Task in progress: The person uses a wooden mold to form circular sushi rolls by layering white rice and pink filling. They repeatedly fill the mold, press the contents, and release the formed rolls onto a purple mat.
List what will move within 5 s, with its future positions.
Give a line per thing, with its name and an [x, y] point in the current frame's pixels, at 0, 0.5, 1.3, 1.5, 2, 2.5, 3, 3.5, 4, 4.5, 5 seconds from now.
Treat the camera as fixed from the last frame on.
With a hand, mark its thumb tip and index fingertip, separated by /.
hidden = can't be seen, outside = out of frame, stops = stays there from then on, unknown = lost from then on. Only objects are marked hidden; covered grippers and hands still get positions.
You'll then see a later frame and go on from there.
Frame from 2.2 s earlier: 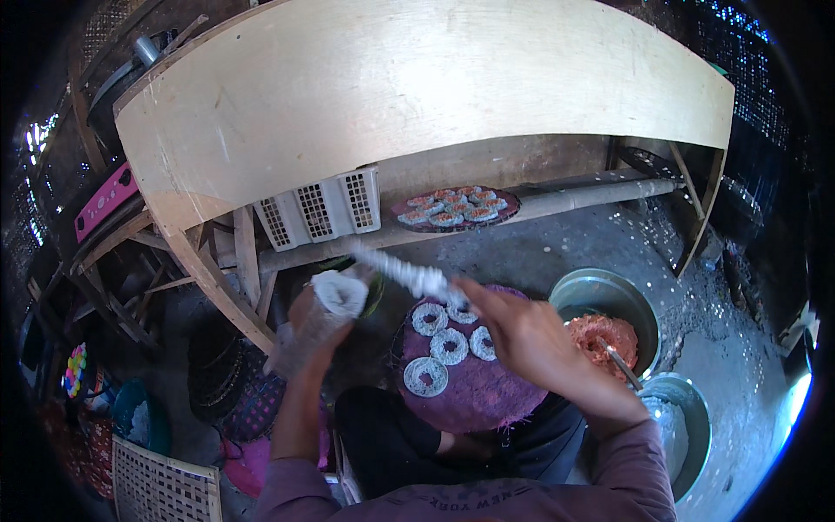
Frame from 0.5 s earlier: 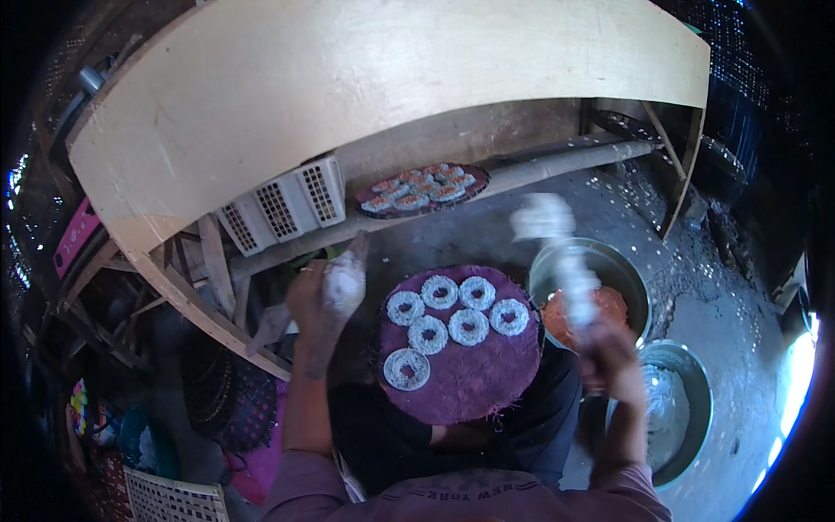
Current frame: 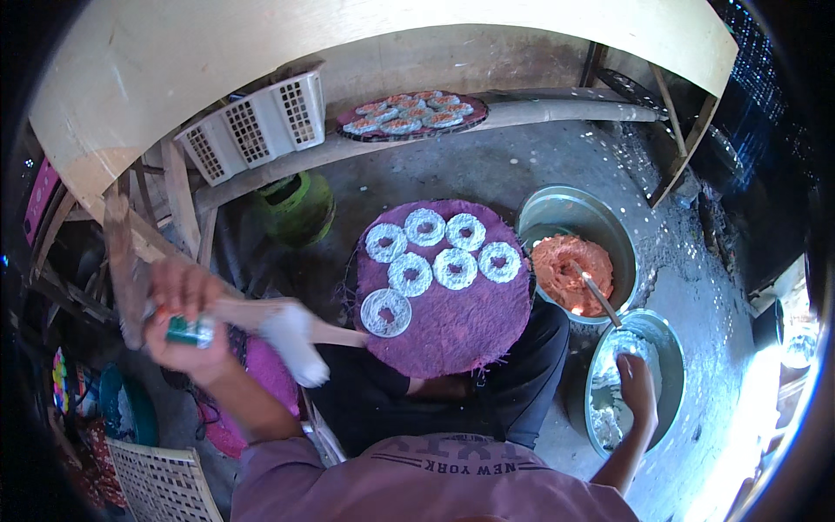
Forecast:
wooden press handle with green-tipped barrel: [141, 294] [311, 325] [414, 343] [407, 293] [393, 286] [418, 272] [400, 258] [224, 330] [235, 379] [232, 386] [229, 392]
wooden press handle with white plunger: [277, 321] [468, 331] [434, 315] [488, 237] [409, 252] [426, 238] [395, 222] [268, 294] [280, 370] [283, 374] [283, 377]
left hand: [159, 315]/[162, 305] [337, 311]/[348, 282] [449, 395]/[462, 362] [396, 296]/[410, 201] [302, 216]/[335, 205] [325, 201]/[350, 198] [294, 231]/[303, 226] [129, 330]/[152, 331] [173, 358]/[252, 378] [175, 378]/[250, 392] [174, 384]/[244, 399]
right hand: [622, 359]/[622, 357] [491, 294]/[438, 289] [486, 350]/[455, 294] [548, 285]/[467, 348] [446, 251]/[443, 315] [470, 242]/[468, 290] [431, 250]/[402, 295] [411, 293]/[399, 290] [428, 290]/[396, 278] [429, 310]/[399, 305] [420, 332]/[394, 333]

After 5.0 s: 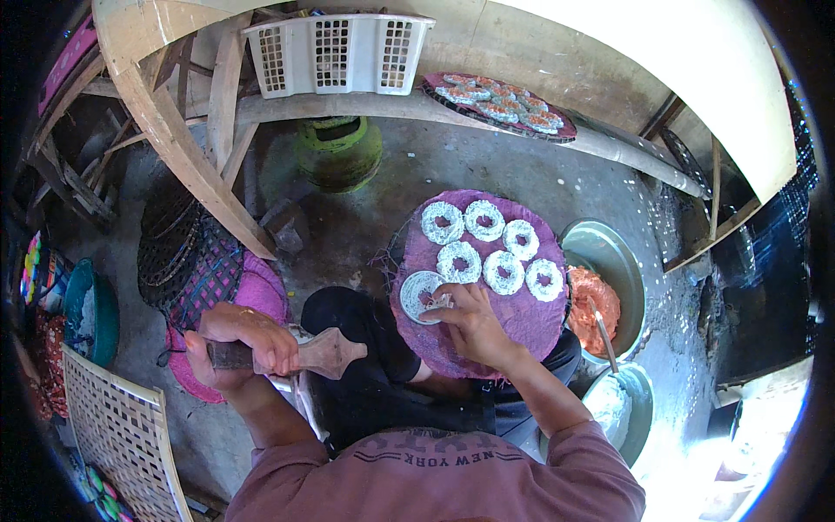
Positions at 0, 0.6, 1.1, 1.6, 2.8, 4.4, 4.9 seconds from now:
wooden press handle with green-tipped barrel: [245, 358] [241, 356] [242, 357] [247, 354] [458, 312] [438, 287] [327, 325]
wooden press handle with white plunger: [322, 354] [321, 352] [322, 352] [328, 352] [477, 287] [448, 261] [345, 361]
white plastic ring mold: [425, 298] [426, 296] [455, 299] [459, 340] stops
left hand: [172, 334]/[260, 368] [168, 333]/[255, 363] [169, 335]/[256, 365] [172, 327]/[258, 359] [365, 205]/[393, 219] [335, 199]/[343, 218] [156, 235]/[202, 309]
right hand: [453, 325]/[428, 320] [438, 324]/[428, 263] [457, 334]/[465, 262] [460, 369]/[471, 308] [522, 293]/[496, 336] [465, 328]/[452, 312] [455, 372]/[464, 307]

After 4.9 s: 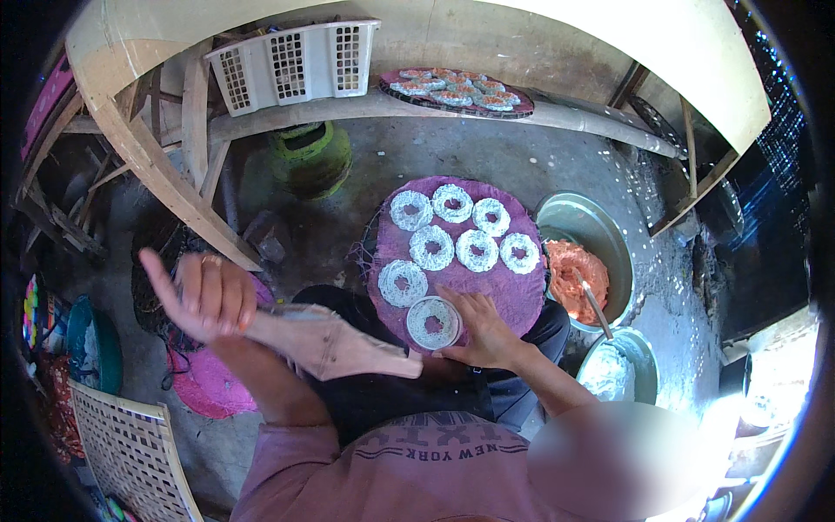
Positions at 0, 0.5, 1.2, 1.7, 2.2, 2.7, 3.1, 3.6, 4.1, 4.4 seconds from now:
wooden press handle with green-tipped barrel: [303, 313] [278, 356] [481, 264] [481, 264] [466, 281] [465, 269] [414, 243] [294, 311] [257, 319] [276, 337]
wooden press handle with white plunger: [324, 346] [301, 383] [496, 243] [490, 245] [477, 266] [473, 249] [430, 226] [334, 338] [314, 336] [318, 337]
white plastic ring mold: [433, 322] [476, 292] stops
left hand: [144, 248]/[188, 308] [119, 313]/[184, 378] [378, 169]/[412, 187] [392, 189]/[413, 204] [380, 201]/[402, 216] [377, 183]/[386, 202] [299, 169]/[316, 194] [136, 275]/[209, 342] [193, 267]/[242, 318] [198, 268]/[241, 317]
right hand: [441, 354]/[440, 288] [477, 321]/[483, 258] [527, 246]/[518, 298] [520, 243]/[533, 285] [509, 265]/[522, 303] [520, 235]/[471, 267] [487, 286]/[477, 264] [449, 293]/[454, 275] [467, 283]/[466, 276] [475, 301]/[483, 272]

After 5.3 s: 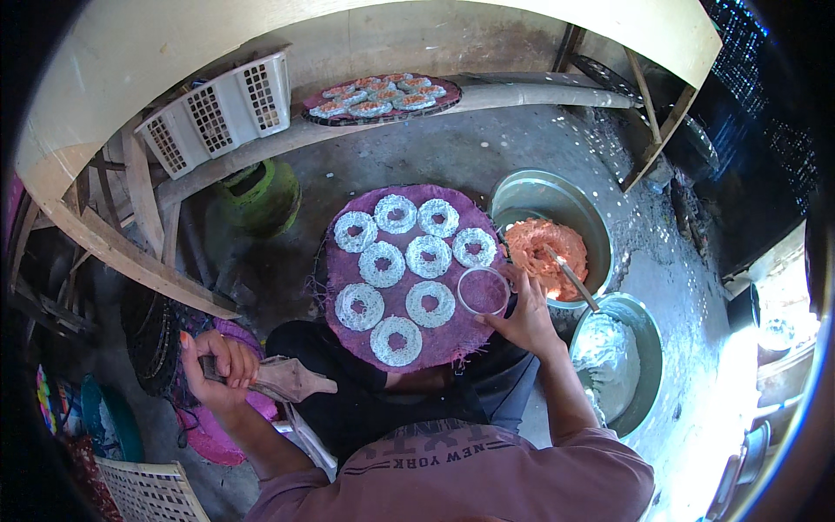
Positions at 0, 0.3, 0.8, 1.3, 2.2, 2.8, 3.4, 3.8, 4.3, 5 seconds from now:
wooden press handle with green-tipped barrel: [261, 388] [271, 377] [375, 366] [423, 380] [263, 190] [148, 253] [159, 253] [197, 239] [285, 210] [383, 239]
wooden press handle with white plunger: [290, 380] [297, 393] [390, 341] [446, 312] [474, 215] [224, 320] [229, 322] [293, 299] [303, 262] [260, 232]
spatula coated in white dough: hidden hidden hidden hidden [652, 420] [603, 417] [594, 403] [588, 390] [633, 351] [529, 241]
left hand: [173, 333]/[218, 371] [149, 345]/[205, 392] [353, 367]/[367, 335] [441, 375]/[443, 359] [259, 206]/[282, 169] [159, 275]/[173, 273] [193, 272]/[196, 272] [292, 250]/[282, 247] [399, 226]/[386, 216] [389, 209]/[376, 192]
right hand: [481, 317]/[507, 266] [479, 319]/[499, 269] [425, 375]/[431, 348] [422, 329]/[408, 297] [602, 216]/[578, 201] [608, 429]/[608, 429] [604, 421]/[601, 416] [590, 407]/[590, 407] [648, 379]/[644, 363] [541, 235]/[538, 225]

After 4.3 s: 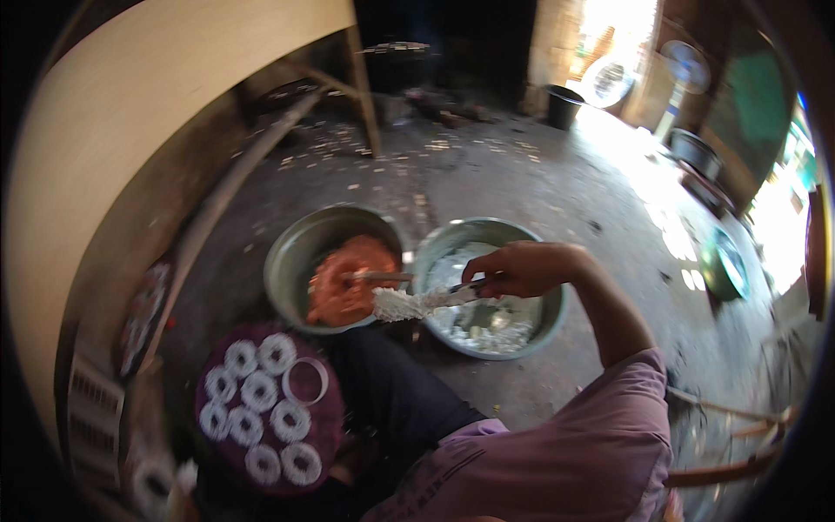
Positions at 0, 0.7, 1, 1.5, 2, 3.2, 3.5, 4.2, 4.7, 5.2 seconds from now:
wooden press handle with green-tipped barrel: [150, 470] [206, 428] [204, 437] [173, 446] [173, 414] [232, 460] [284, 457] [278, 437] [276, 362] [281, 355]
wooden press handle with white plunger: [185, 485] [166, 485] [173, 496] [190, 507] [178, 481] [286, 373] [247, 407] [288, 389] [264, 328] [267, 331]
spatula coated in white dough: [437, 299] [172, 417] [164, 471] [105, 468] [173, 438] [467, 348] stops
left hand: [199, 416]/[188, 419] [187, 412]/[171, 412] [205, 432]/[175, 420] [176, 432]/[154, 428] [167, 399]/[145, 399] [229, 442]/[222, 432] [293, 456]/[278, 436] [317, 464]/[280, 407] [184, 362]/[195, 338] [193, 360]/[203, 349]
right hand: [482, 294]/[469, 286] [234, 353]/[234, 342] [228, 414]/[215, 410] [205, 429]/[165, 415] [241, 422]/[215, 406] [274, 353]/[264, 383] [283, 444]/[236, 391] [320, 381]/[340, 431] [278, 309]/[327, 352] [276, 322]/[328, 341]

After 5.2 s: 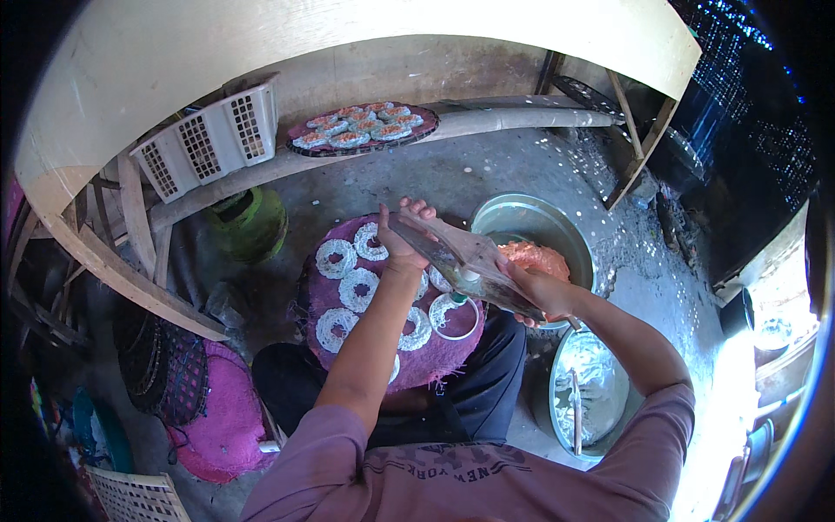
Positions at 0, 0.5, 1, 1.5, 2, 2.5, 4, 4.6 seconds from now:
wooden press handle with green-tipped barrel: [463, 279] [453, 301] [448, 286] [274, 286] [213, 411] [227, 426] stops
wooden press handle with white plunger: [478, 254] [469, 279] [461, 260] [288, 255] [197, 403] [213, 421] stops
white plastic ring mold: [454, 316] [454, 316] [454, 316] [453, 316] [454, 315] [494, 390] [484, 395] [484, 395]
pale wooden press with white nozzle: [273, 435] [273, 435] [273, 435] [273, 435] [273, 435] [278, 445] [319, 297] [308, 291]
left hand: [379, 202]/[403, 205] [374, 225]/[399, 229] [362, 207]/[371, 216] [153, 261]/[173, 270] [192, 472]/[180, 443] [270, 410]/[255, 404] [231, 252]/[257, 261] [220, 221]/[245, 247]
right hand: [503, 260]/[512, 311] [502, 286]/[514, 335] [490, 262]/[448, 288] [465, 318]/[472, 277] [460, 332]/[480, 286] [503, 414]/[497, 372] [366, 275]/[391, 322] [367, 274]/[386, 318]

